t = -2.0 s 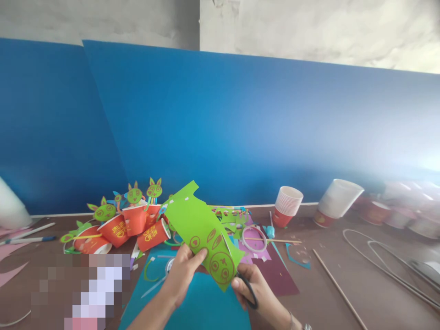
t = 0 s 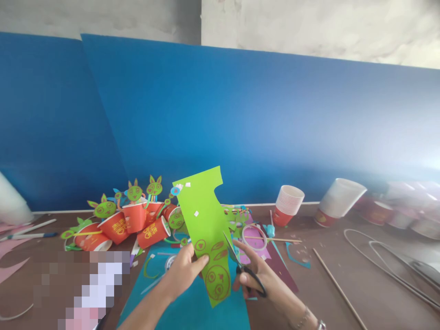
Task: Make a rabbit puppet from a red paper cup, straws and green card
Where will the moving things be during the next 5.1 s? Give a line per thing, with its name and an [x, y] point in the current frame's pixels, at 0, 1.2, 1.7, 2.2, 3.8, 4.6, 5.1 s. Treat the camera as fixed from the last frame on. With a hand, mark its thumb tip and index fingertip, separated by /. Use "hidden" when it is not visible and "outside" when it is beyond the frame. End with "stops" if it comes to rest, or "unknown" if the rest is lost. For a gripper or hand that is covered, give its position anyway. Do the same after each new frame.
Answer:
black-handled scissors: [241, 266] [240, 282] [245, 289] [241, 291] [233, 291] [225, 247] [213, 245]
large green card sheet: [205, 227] hidden [214, 242] [212, 242] [213, 248] [208, 220] [208, 220]
green card piece with rabbit face drawing: hidden hidden hidden hidden hidden [198, 272] [190, 234]
right hand: [237, 275]/[234, 242] [241, 303]/[234, 296] [232, 304]/[235, 283] [229, 308]/[235, 280] [226, 310]/[221, 282] [214, 251]/[217, 237] [202, 246]/[202, 245]

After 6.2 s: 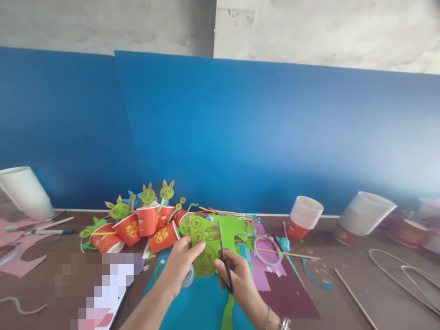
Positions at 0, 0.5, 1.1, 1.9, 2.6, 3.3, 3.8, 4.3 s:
black-handled scissors: [223, 259] [235, 249] [248, 246] [223, 262] [225, 262] [222, 264] stops
green card piece with rabbit face drawing: [206, 245] [209, 261] [220, 235] [203, 233] [204, 233] [200, 233] stops
left hand: [210, 241]/[209, 235] [216, 254]/[215, 250] [220, 261]/[219, 246] [209, 243]/[210, 236] [210, 243]/[211, 235] [210, 241]/[213, 238] [213, 244]/[215, 239] [213, 243]/[215, 243]
right hand: [212, 260]/[218, 267] [224, 246]/[226, 254] [237, 239]/[239, 251] [212, 260]/[210, 263] [213, 259]/[212, 265] [210, 264]/[210, 274] [210, 264]/[213, 278] [209, 265]/[209, 273]

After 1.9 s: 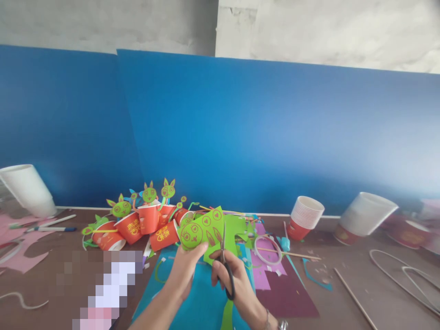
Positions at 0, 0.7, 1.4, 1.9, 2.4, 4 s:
right hand: [213, 259]/[210, 262] [214, 257]/[212, 263] [210, 262]/[211, 272] [210, 262]/[213, 276] [209, 263]/[209, 271] [208, 268]/[209, 276]

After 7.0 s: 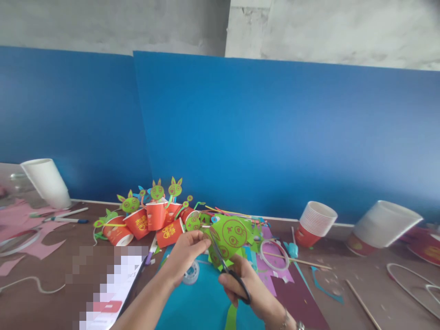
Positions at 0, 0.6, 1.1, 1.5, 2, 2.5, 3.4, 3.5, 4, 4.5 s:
green card piece with rabbit face drawing: [228, 239] [229, 241] [229, 241] [228, 242] [230, 242] [231, 245] [234, 244] [234, 243] [234, 248] [232, 252]
right hand: [215, 277]/[214, 262] [215, 278]/[215, 268] [213, 275]/[217, 270] [213, 274]/[214, 264] [213, 273]/[215, 267] [213, 276]/[229, 291] [213, 270]/[231, 296] [213, 269]/[231, 296] [214, 268]/[218, 268] [213, 274]/[217, 273]

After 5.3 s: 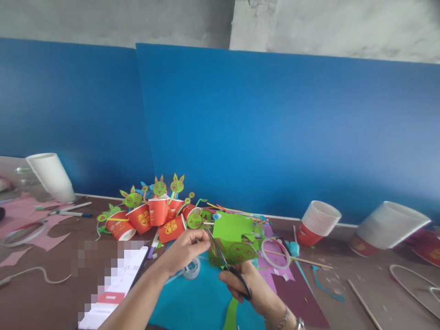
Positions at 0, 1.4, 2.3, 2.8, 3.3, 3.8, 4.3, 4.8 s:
black-handled scissors: [228, 267] [243, 268] [245, 293] [233, 258] [234, 257] [229, 261] stops
green card piece with rabbit face drawing: [234, 253] [234, 252] [228, 267] [204, 213] [215, 226] [210, 227] stops
left hand: [214, 242]/[206, 252] [212, 273]/[210, 281] [219, 259]/[213, 261] [204, 227]/[200, 229] [217, 238]/[215, 236] [219, 238]/[217, 236] [219, 239]/[216, 235] [218, 238]/[215, 230]
right hand: [215, 275]/[214, 269] [238, 279]/[248, 284] [244, 309]/[242, 293] [222, 263]/[220, 260] [221, 258]/[219, 260] [216, 265]/[215, 265] [215, 264]/[217, 266] [217, 261]/[217, 269]

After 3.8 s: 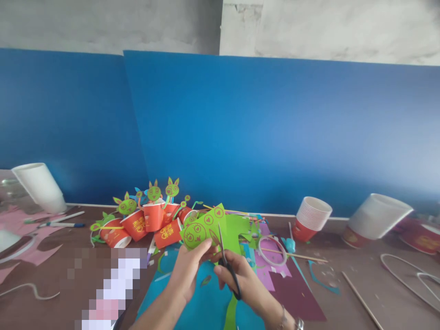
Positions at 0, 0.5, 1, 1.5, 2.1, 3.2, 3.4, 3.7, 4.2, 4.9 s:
green card piece with rabbit face drawing: [205, 229] [205, 230] [204, 229] [206, 230] [207, 230] [210, 233] [210, 233] [210, 234] [215, 234] [217, 238]
left hand: [214, 240]/[212, 237] [214, 241]/[212, 237] [213, 240]/[211, 232] [214, 241]/[212, 230] [214, 242]/[213, 231] [216, 247]/[217, 236] [215, 247]/[216, 236] [215, 247]/[214, 233] [208, 232]/[206, 239] [212, 240]/[207, 246]
right hand: [212, 267]/[211, 267] [211, 266]/[214, 268] [213, 262]/[214, 271] [213, 263]/[214, 272] [213, 264]/[214, 273] [216, 268]/[217, 276] [215, 267]/[219, 278] [216, 269]/[219, 279] [214, 269]/[211, 258] [214, 274]/[216, 249]

